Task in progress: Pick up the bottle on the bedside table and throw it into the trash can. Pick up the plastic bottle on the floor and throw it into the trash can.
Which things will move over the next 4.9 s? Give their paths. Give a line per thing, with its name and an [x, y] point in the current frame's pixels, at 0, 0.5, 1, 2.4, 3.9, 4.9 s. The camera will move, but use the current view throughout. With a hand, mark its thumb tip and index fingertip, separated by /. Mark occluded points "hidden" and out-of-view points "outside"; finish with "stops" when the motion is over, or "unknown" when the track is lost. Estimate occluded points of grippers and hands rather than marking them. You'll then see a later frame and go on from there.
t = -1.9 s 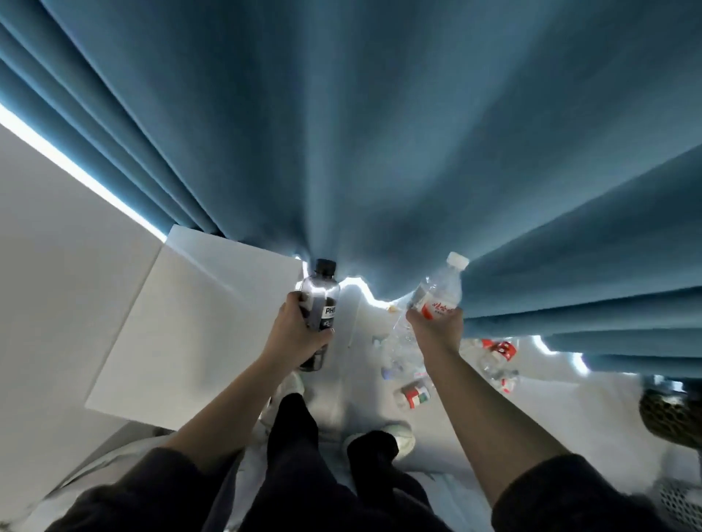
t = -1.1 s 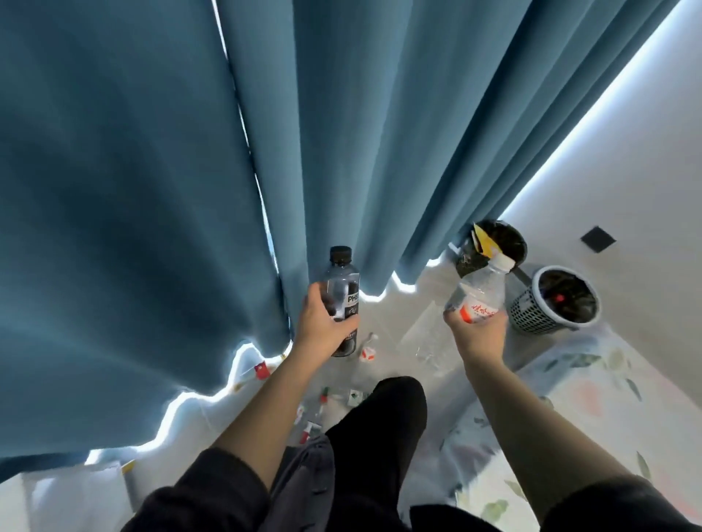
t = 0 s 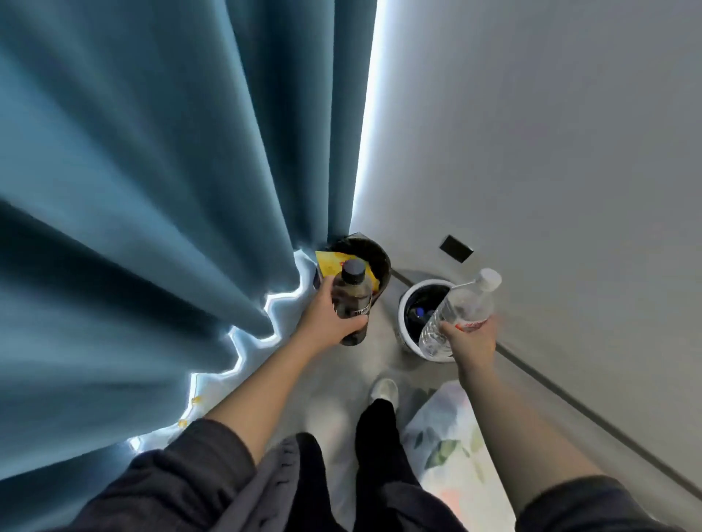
dark bottle with black cap: [352, 301] [426, 299] [429, 326] [413, 324] hidden hidden
clear bottle with white cap and red-white label: [461, 314] [463, 318] [441, 324] [440, 330] hidden hidden
left hand: [367, 319]/[348, 287] [435, 309]/[427, 288] [424, 332]/[426, 315] [414, 325]/[413, 320] outside [218, 514]/[211, 531]
right hand: [439, 325]/[472, 310] [451, 317]/[471, 310] [438, 329]/[450, 322] [442, 329]/[444, 320] [269, 520]/[243, 485] [211, 476]/[226, 471]

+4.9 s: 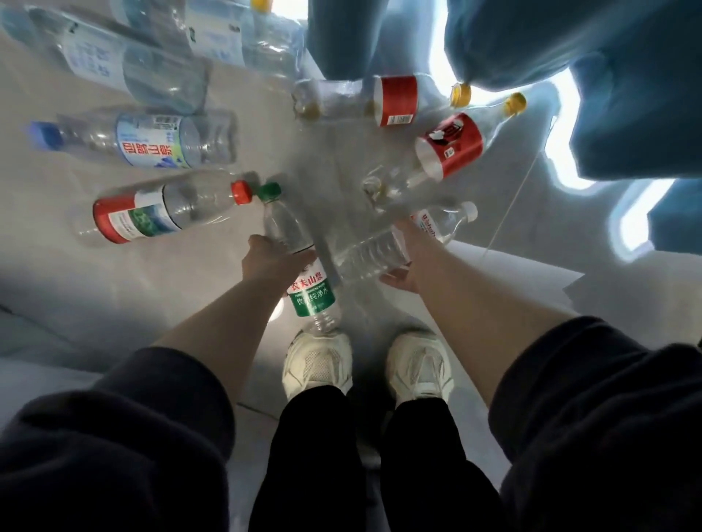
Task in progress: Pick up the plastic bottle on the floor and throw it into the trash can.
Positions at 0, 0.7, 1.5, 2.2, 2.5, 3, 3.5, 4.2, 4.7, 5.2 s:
clear bottle with green cap and green label: [299, 261] [582, 502] hidden outside outside outside outside outside stops
clear bottle with white cap and red-white label: [404, 241] hidden hidden outside outside outside stops
left hand: [315, 253]/[277, 244] outside/[580, 322] unknown
right hand: [383, 211]/[390, 236] outside unknown

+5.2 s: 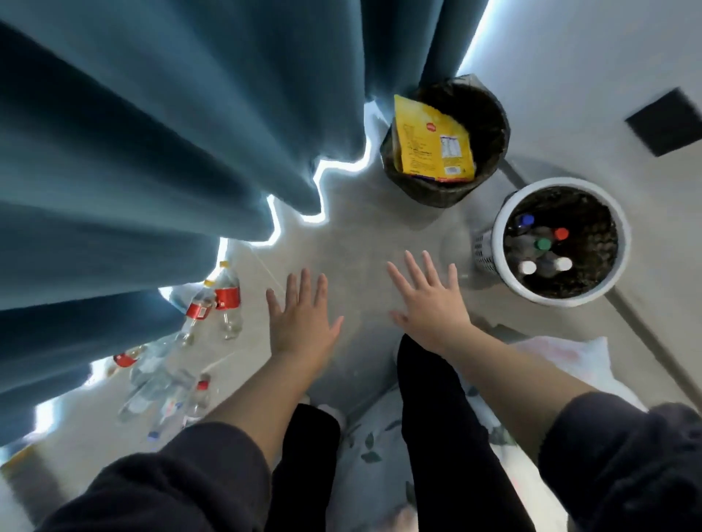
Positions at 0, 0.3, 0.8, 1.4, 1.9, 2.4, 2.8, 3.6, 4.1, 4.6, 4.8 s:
water bottle with red cap: [197, 401] [197, 401] [197, 401] [197, 401] [205, 416] [179, 441] outside outside outside [280, 12] [544, 18]
cola bottle with yellow cap and red label: [196, 313] [196, 313] [196, 313] [196, 313] [199, 318] [165, 345] outside hidden hidden hidden outside
left hand: [341, 309]/[319, 269] [204, 393]/[174, 362] [94, 506]/[61, 495] [173, 442]/[142, 445] [209, 422]/[188, 418] [176, 451]/[160, 449] outside outside outside [298, 158]/outside [589, 135]/outside
right hand: [387, 308]/[390, 260] [258, 379]/[245, 334] [148, 441]/[121, 408] [174, 368]/[156, 352] [206, 337]/[184, 332] [179, 362]/[160, 366] outside unknown

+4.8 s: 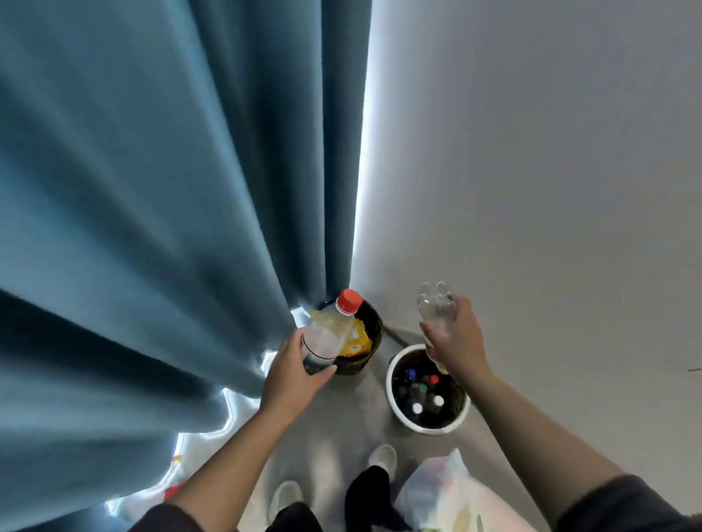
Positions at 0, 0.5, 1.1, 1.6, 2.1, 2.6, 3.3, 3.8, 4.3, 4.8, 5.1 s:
water bottle with red cap: [327, 335] [396, 338] [407, 360] [410, 361] [427, 368] [419, 381] stops
cola bottle with yellow cap and red label: [439, 316] [460, 355] [446, 382] [440, 392] hidden hidden hidden [426, 388] hidden hidden hidden
left hand: [337, 367]/[316, 335] [404, 359]/[390, 340] [413, 379]/[403, 360] [415, 379]/[405, 360] [424, 383]/[422, 369] [392, 371]/[401, 358] [390, 385]/[389, 358] [322, 415]/[305, 390] outside/[153, 527] outside outside
right hand: [422, 322]/[441, 298] [451, 355]/[471, 348] [441, 394]/[458, 386] [439, 406]/[451, 387] [427, 364]/[434, 359] [421, 369]/[426, 380] [419, 381]/[437, 372] [354, 401]/[355, 370] [223, 494]/[212, 456] outside/[129, 527] outside/[133, 519]

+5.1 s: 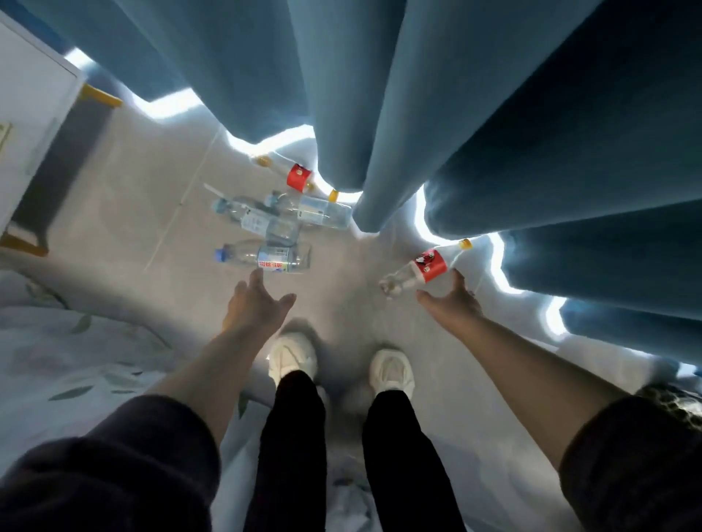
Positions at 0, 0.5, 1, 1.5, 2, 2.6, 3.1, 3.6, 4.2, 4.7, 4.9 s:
cola bottle with yellow cap and red label: [426, 268] [426, 266] [391, 280] [280, 221] hidden hidden hidden hidden outside outside outside
water bottle with blue cap and colorful label: [264, 257] [264, 257] [260, 289] outside hidden hidden hidden hidden hidden outside outside
left hand: [292, 295]/[257, 269] [274, 253]/[267, 275] [279, 286]/[265, 296] outside unknown
right hand: [413, 289]/[453, 268] [391, 266]/[399, 276] [360, 295]/[369, 298] [151, 364]/[269, 257] unknown

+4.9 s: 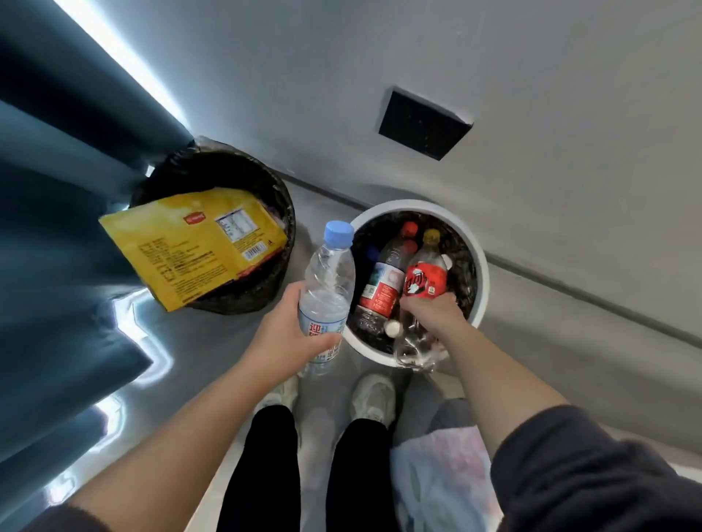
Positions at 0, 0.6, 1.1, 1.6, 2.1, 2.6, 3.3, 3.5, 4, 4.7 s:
water bottle with red cap: [385, 282] [385, 282] [385, 282] [385, 282] [385, 282] [385, 282] [384, 272] [374, 277] [367, 315] hidden
cola bottle with yellow cap and red label: [423, 294] [453, 262] [435, 272] [451, 265] [454, 271] [462, 277] [419, 273] stops
water bottle with blue cap and colorful label: [326, 296] [341, 276] [351, 275] [395, 247] [393, 249] [386, 244] [311, 227] [307, 230] [317, 227] [320, 222]
left hand: [337, 338]/[321, 291] [352, 317]/[338, 267] [361, 314]/[344, 268] [399, 278]/[373, 242] [392, 283]/[375, 253] [395, 277]/[375, 242] [328, 267]/[312, 236] [325, 269]/[307, 236] [333, 267]/[312, 230] [333, 266]/[315, 227]
right hand: [399, 302]/[430, 301] [419, 272]/[462, 257] [414, 285]/[461, 275] [412, 264]/[438, 236] [417, 294]/[451, 272] [433, 289]/[477, 262] [363, 277]/[399, 275] [354, 293]/[381, 273] [363, 333]/[357, 300] [375, 318]/[363, 299]

